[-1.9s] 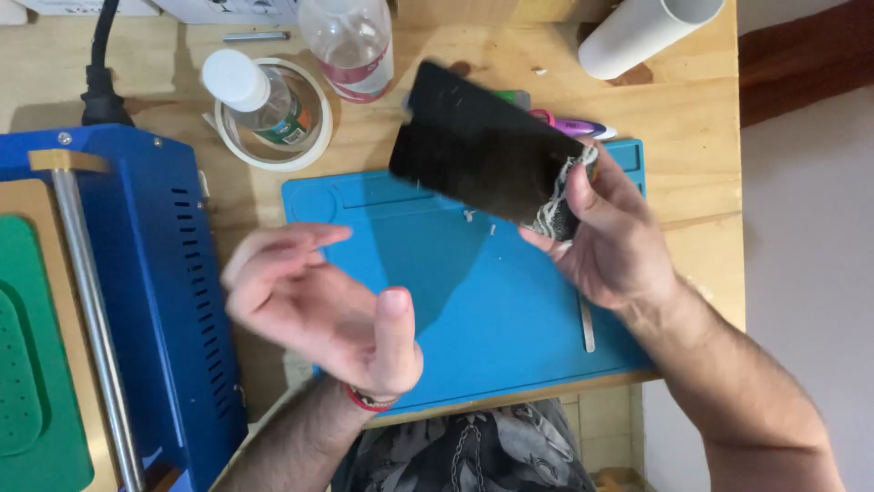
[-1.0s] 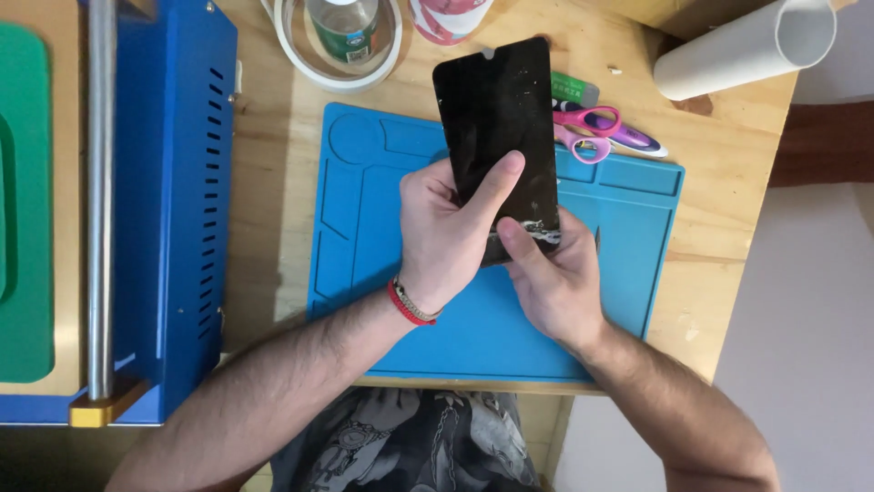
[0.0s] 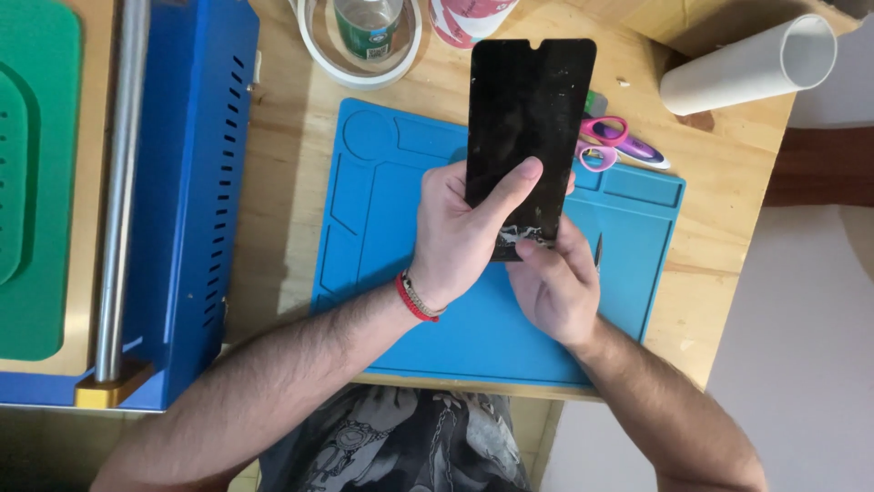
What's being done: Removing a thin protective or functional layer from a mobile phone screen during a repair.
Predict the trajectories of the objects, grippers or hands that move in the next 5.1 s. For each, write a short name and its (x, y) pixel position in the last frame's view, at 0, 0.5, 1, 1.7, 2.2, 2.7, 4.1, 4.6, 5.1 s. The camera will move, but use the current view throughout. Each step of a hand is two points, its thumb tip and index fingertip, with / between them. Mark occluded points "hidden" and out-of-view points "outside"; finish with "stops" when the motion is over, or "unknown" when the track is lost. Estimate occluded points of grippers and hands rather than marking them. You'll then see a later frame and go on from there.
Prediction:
black phone screen panel: (526, 145) (528, 145) (528, 145) (534, 148) (535, 153) (537, 152) (513, 158) (520, 171) (522, 149)
left hand: (561, 164)/(550, 205) (557, 162)/(552, 199) (557, 155)/(529, 212) (554, 165)/(533, 214) (542, 169)/(510, 213) (538, 172)/(501, 224) (531, 204)/(514, 211) (514, 212)/(502, 198) (512, 194)/(508, 176)
right hand: (524, 241)/(509, 210) (530, 243)/(508, 213) (529, 234)/(494, 216) (529, 242)/(497, 223) (523, 245)/(491, 216) (518, 251)/(488, 220) (548, 215)/(540, 209) (545, 226)/(534, 197) (525, 216)/(515, 204)

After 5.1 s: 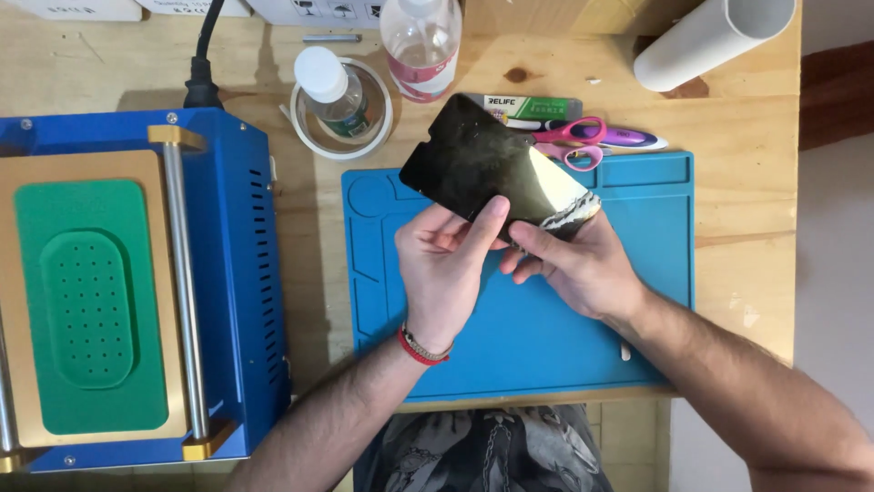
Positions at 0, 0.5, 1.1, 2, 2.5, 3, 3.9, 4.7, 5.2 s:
left hand: (499, 215)/(492, 200) (503, 216)/(500, 214) (500, 220)/(501, 216) (497, 222)/(493, 214) (496, 224)/(495, 224) (495, 222)/(490, 229) (497, 216)/(490, 213) (523, 217)/(524, 239) (502, 216)/(492, 236)
right hand: (516, 233)/(505, 223) (529, 242)/(512, 218) (520, 249)/(511, 230) (526, 258)/(514, 224) (515, 253)/(510, 222) (513, 259)/(506, 223) (529, 267)/(512, 209) (525, 238)/(514, 226) (523, 260)/(509, 226)

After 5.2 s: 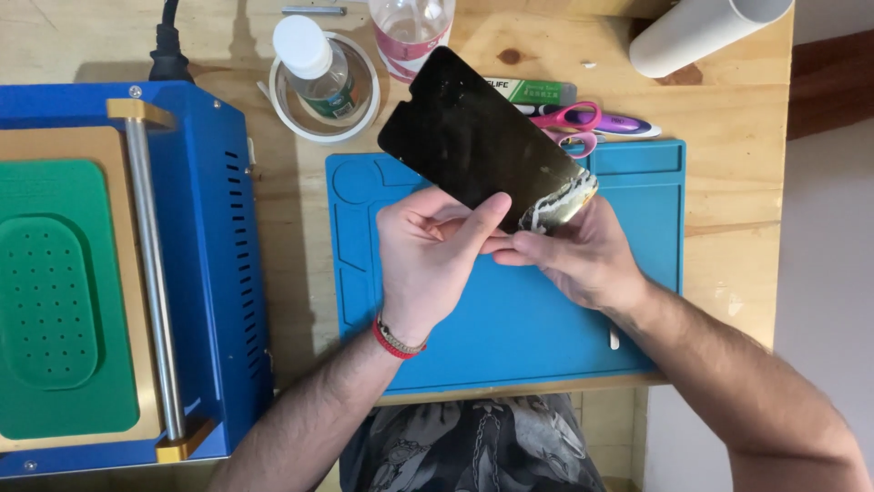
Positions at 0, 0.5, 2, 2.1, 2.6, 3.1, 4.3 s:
black phone screen panel: (485, 145) (486, 141) (483, 145) (476, 141) (576, 234) (511, 263) (512, 270)
left hand: (499, 203)/(488, 223) (496, 202)/(483, 226) (496, 206)/(488, 193) (486, 201)/(475, 195) (541, 242)/(568, 223) (546, 238)/(526, 266) (553, 242)/(541, 259)
right hand: (518, 248)/(504, 213) (514, 252)/(504, 199) (523, 249)/(501, 201) (525, 254)/(497, 206) (658, 150)/(641, 123) (531, 241)/(548, 186) (538, 224)/(531, 192)

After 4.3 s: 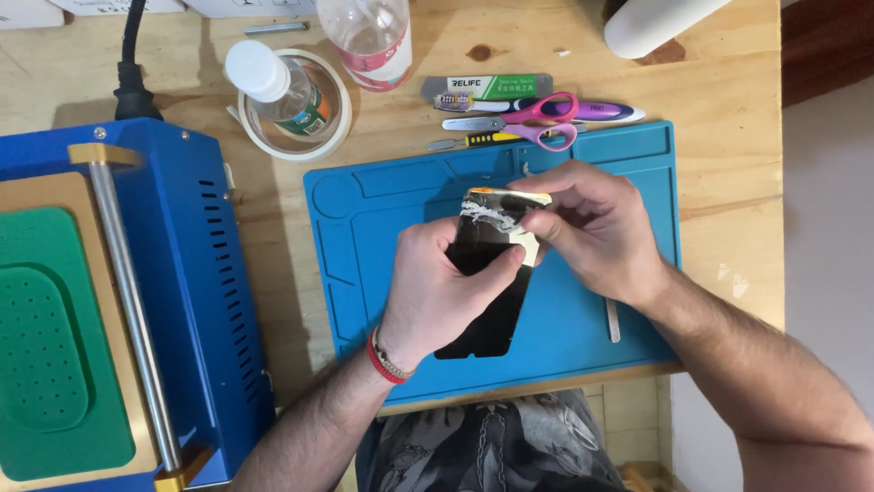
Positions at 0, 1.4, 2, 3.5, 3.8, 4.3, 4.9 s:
black phone screen panel: (494, 273) (490, 279) (492, 281) (489, 167) (428, 151) (430, 153) (447, 160)
left hand: (531, 242)/(521, 260) (516, 248)/(492, 285) (519, 252)/(497, 288) (323, 181)/(430, 155) (477, 210)/(416, 244) (479, 211)/(413, 255) (480, 222)/(476, 220)
right hand: (517, 223)/(509, 191) (528, 209)/(505, 193) (508, 249)/(505, 193) (594, 157)/(591, 142) (533, 220)/(535, 217) (530, 223)/(525, 234) (516, 255)/(501, 253)

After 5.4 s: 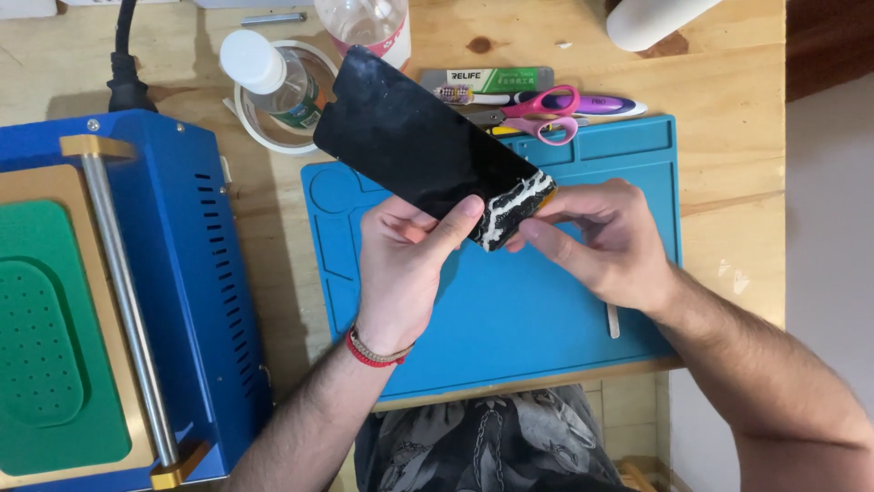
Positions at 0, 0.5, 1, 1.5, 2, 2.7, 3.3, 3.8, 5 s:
black phone screen panel: (430, 148) (429, 149) (427, 148) (453, 182) (427, 181) (433, 168) (435, 165) (438, 164) (463, 279)
left hand: (469, 217)/(462, 222) (474, 210)/(451, 232) (487, 211)/(474, 212) (519, 231)/(504, 217) (511, 201)/(501, 180) (515, 207)/(509, 185) (495, 210)/(500, 198) (494, 209)/(499, 194) (502, 225)/(496, 205)
right hand: (521, 224)/(518, 244) (522, 222)/(521, 242) (522, 217)/(521, 239) (515, 217)/(505, 223) (508, 216)/(484, 236) (525, 250)/(482, 210) (537, 269)/(525, 219) (517, 263)/(476, 213) (509, 206)/(528, 196)

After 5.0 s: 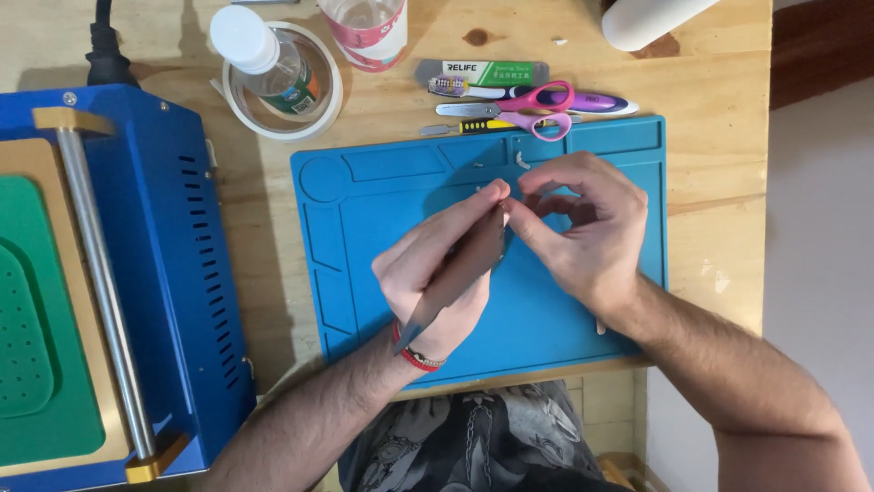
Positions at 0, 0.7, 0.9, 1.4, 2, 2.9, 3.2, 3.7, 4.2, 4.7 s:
black phone screen panel: (457, 271) (459, 270) (458, 258) (345, 193) (401, 172) (335, 183) (324, 168) (401, 175) (389, 165) (320, 161)
left hand: (499, 217)/(494, 195) (517, 203)/(500, 196) (504, 202)/(496, 200) (453, 171)/(448, 180) (472, 191)/(464, 170) (421, 177)/(371, 139) (409, 170)/(375, 133) (469, 194)/(471, 170) (448, 180)/(435, 228) (394, 164)/(386, 151)
right hand: (505, 199)/(524, 189) (514, 185)/(524, 202) (522, 188)/(529, 208) (550, 167)/(564, 187) (492, 216)/(498, 221) (567, 174)/(550, 195) (534, 188)/(542, 179) (489, 241)/(474, 234) (509, 209)/(500, 223) (517, 215)/(517, 224)

